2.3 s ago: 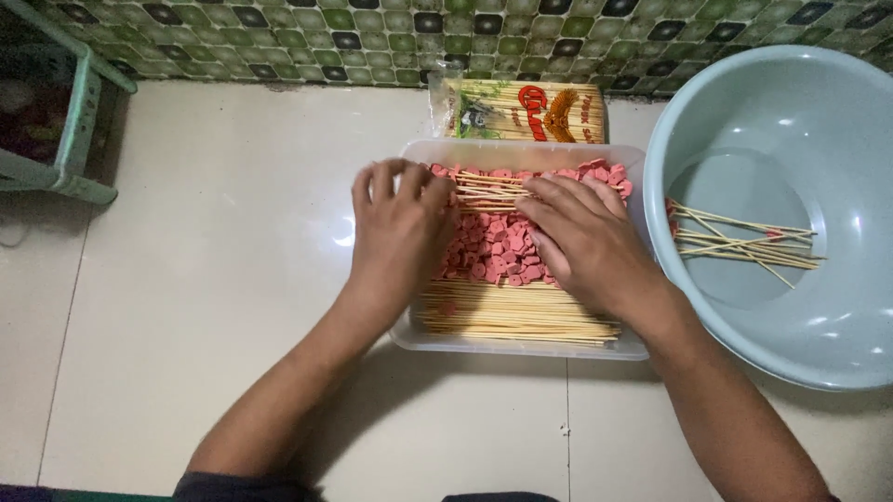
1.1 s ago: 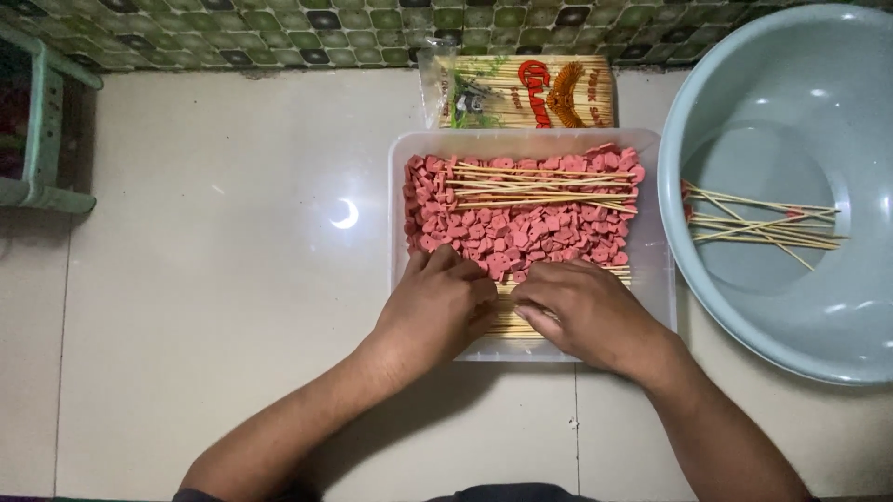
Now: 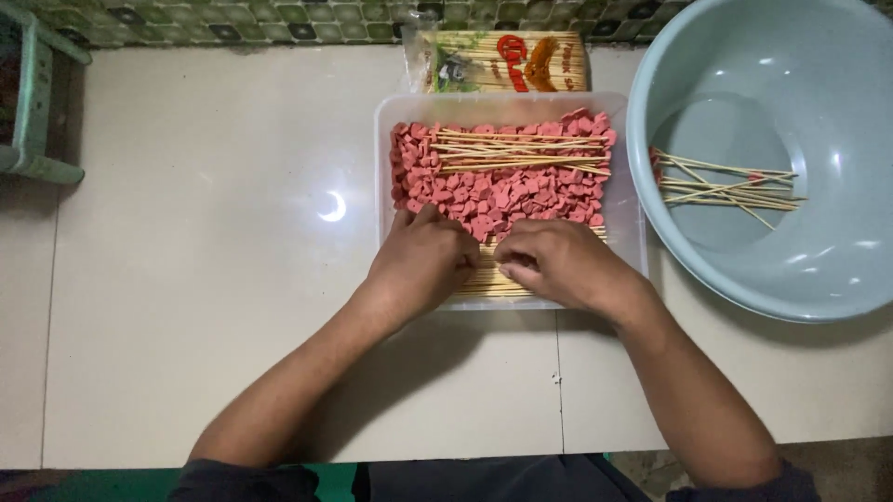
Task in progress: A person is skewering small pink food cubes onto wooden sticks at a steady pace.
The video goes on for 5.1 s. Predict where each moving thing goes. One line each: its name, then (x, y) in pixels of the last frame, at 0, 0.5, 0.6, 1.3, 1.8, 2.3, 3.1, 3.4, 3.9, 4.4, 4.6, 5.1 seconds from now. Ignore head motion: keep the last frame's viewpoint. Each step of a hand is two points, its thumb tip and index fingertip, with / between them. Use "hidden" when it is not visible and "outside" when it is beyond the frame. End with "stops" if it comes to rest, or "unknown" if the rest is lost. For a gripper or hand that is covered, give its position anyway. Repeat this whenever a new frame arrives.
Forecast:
wooden skewer: hidden hidden hidden hidden hidden (544, 235) (583, 243) (583, 245) (578, 240) stops
left hand: (461, 274)/(465, 270) (458, 274)/(461, 270) (461, 274)/(466, 271) (443, 256)/(444, 251) (447, 261)/(449, 255) (455, 241)/(456, 230) (449, 241)/(456, 228) (458, 245)/(461, 221) (463, 239)/(464, 217) (462, 243)/(465, 223) (463, 247)/(466, 226) (452, 245)/(459, 232)
right hand: (512, 271)/(506, 265) (514, 272)/(503, 263) (515, 271)/(506, 262) (516, 273)/(508, 266) (514, 271)/(509, 264) (513, 236)/(500, 230) (525, 241)/(509, 230) (521, 238)/(506, 228) (514, 234)/(502, 226) (512, 237)/(497, 228) (510, 238)/(496, 231) (505, 237)/(490, 231)

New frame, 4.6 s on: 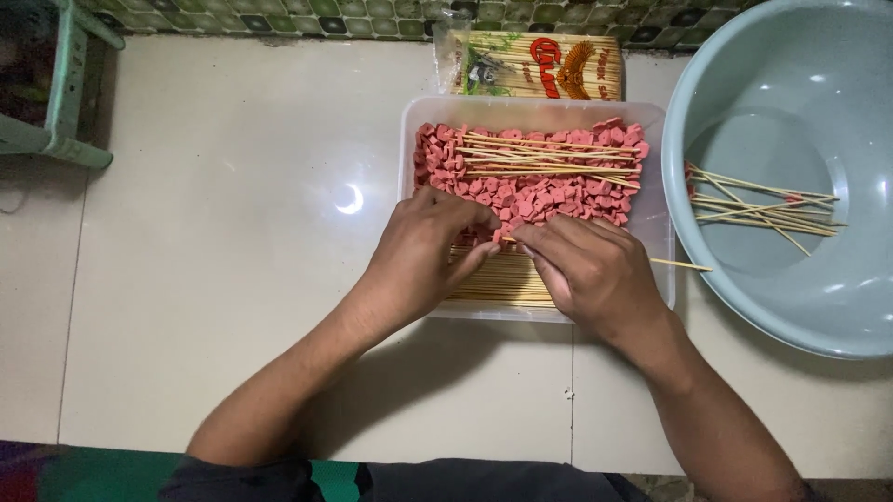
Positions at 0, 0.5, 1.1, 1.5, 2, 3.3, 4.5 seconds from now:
bundle of wooden skewers with pink pieces: (548, 156) (548, 156) (548, 156) (548, 156) (548, 156) (536, 175) (646, 196)
wooden skewer: (603, 252) (600, 252) (544, 203) (540, 186) (534, 183) hidden hidden
pink food piece: (497, 236) (492, 237) (453, 206) hidden hidden hidden hidden
left hand: (485, 252)/(489, 230) (473, 249)/(481, 236) (438, 210)/(443, 199) (442, 191)/(446, 181) (434, 186)/(439, 175) (485, 175)/(494, 147) (549, 186)/(563, 164)
right hand: (534, 246)/(520, 238) (530, 245)/(514, 238) (554, 212)/(550, 201) (559, 204)/(548, 200) (545, 220)/(538, 196) (547, 191)/(532, 151) (627, 203)/(626, 181)

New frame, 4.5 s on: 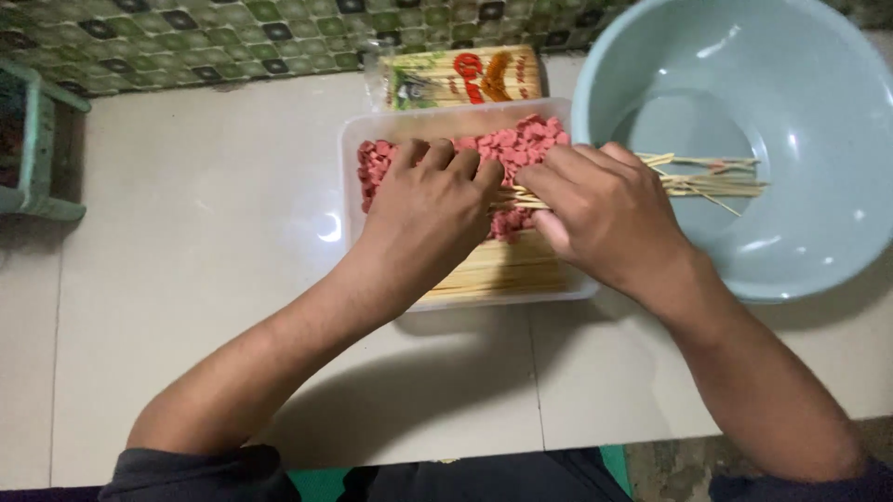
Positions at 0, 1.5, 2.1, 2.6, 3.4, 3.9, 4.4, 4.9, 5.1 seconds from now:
bundle of wooden skewers with pink pieces: (527, 198) (778, 205) (728, 210) (692, 213) (659, 180) stops
left hand: (468, 201)/(477, 179) (714, 188)/(713, 172) (683, 191)/(675, 180) (624, 194)/(647, 174) (648, 212)/(650, 180) (534, 230)/(545, 189) (473, 248)/(473, 211) (414, 264)/(424, 251) (398, 271)/(406, 262)
right hand: (537, 207)/(531, 187) (786, 214)/(776, 193) (745, 219)/(734, 203) (718, 214)/(704, 201) (700, 218)/(691, 197) (597, 232)/(583, 206) (521, 244)/(507, 218) (479, 273)/(471, 264) (480, 281)/(471, 270)

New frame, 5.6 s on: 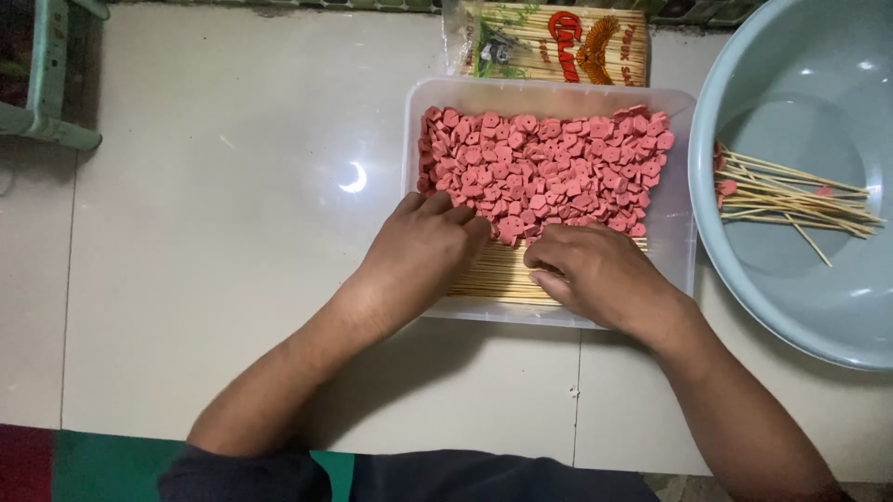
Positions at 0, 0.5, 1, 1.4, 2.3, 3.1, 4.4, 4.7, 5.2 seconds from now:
wooden skewer: hidden hidden (553, 255) (583, 225) (593, 231) (593, 230) (577, 159) (575, 158) (555, 164)
pink food piece: hidden hidden hidden (484, 182) (495, 192) (496, 194) (469, 164) (471, 166) hidden
left hand: (465, 246)/(476, 233) (489, 231)/(493, 216) (484, 228)/(493, 206) (484, 191)/(485, 167) (492, 203)/(501, 180) (482, 195)/(498, 180) (453, 169)/(459, 160) (457, 170)/(460, 164) (440, 166)/(440, 160)
right hand: (540, 277)/(531, 264) (541, 276)/(536, 265) (549, 262)/(544, 262) (569, 223)/(553, 210) (568, 222)/(551, 213) (568, 223)/(549, 211) (567, 166)/(557, 162) (572, 169)/(553, 162) (565, 180)/(542, 171)

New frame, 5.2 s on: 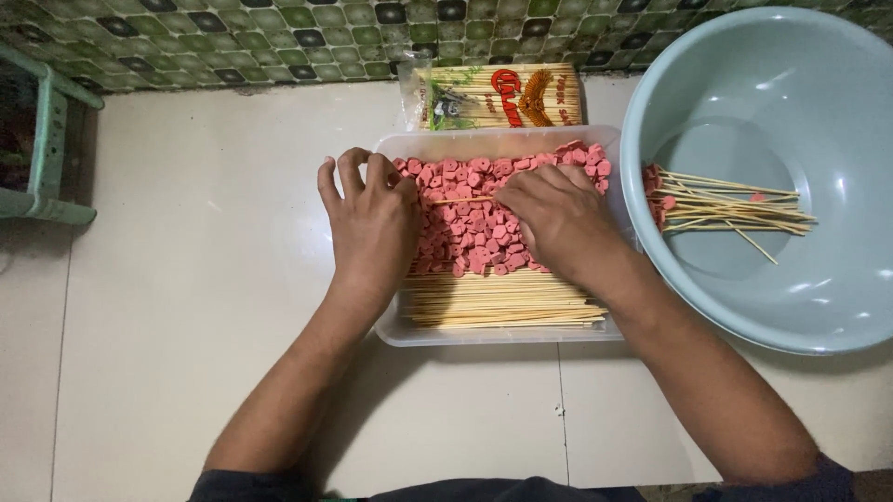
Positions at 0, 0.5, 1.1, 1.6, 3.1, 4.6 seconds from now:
left hand: (408, 205)/(408, 199) (427, 243)/(425, 213) (447, 292)/(459, 282) (452, 283)/(462, 280) (442, 258)/(454, 248) (447, 264)/(456, 250)
right hand: (521, 210)/(499, 203) (520, 216)/(509, 206) (507, 294)/(501, 288) (512, 303)/(508, 298) (517, 260)/(504, 252) (517, 265)/(506, 256)

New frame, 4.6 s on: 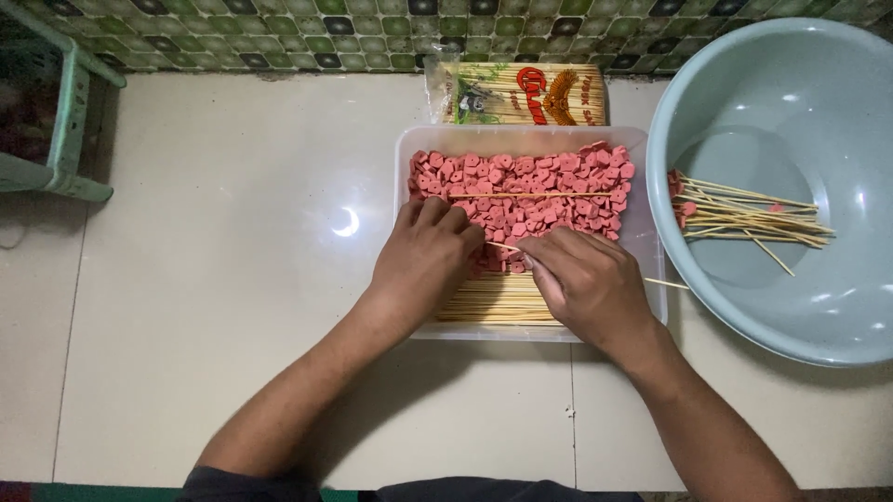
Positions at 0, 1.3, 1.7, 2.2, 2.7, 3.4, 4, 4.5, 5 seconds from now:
wooden skewer: (586, 265) (592, 262) (578, 253) (532, 204) (529, 196) (535, 199) (541, 204) stops
pink food piece: hidden (482, 237) (480, 245) (438, 202) hidden hidden hidden (456, 208) (456, 208)
left hand: (464, 254)/(473, 241) (472, 245)/(481, 237) (466, 253)/(475, 242) (416, 215)/(428, 206) (433, 194)/(437, 184) (434, 205)/(435, 184) (449, 232)/(455, 216) (471, 283)/(474, 270) (462, 293)/(468, 277)
right hand: (537, 258)/(525, 248) (542, 251)/(530, 244) (526, 254)/(513, 247) (536, 208)/(528, 197) (550, 199)/(538, 189) (552, 204)/(537, 190) (554, 206)/(546, 190) (540, 263)/(529, 251) (535, 280)/(524, 269)

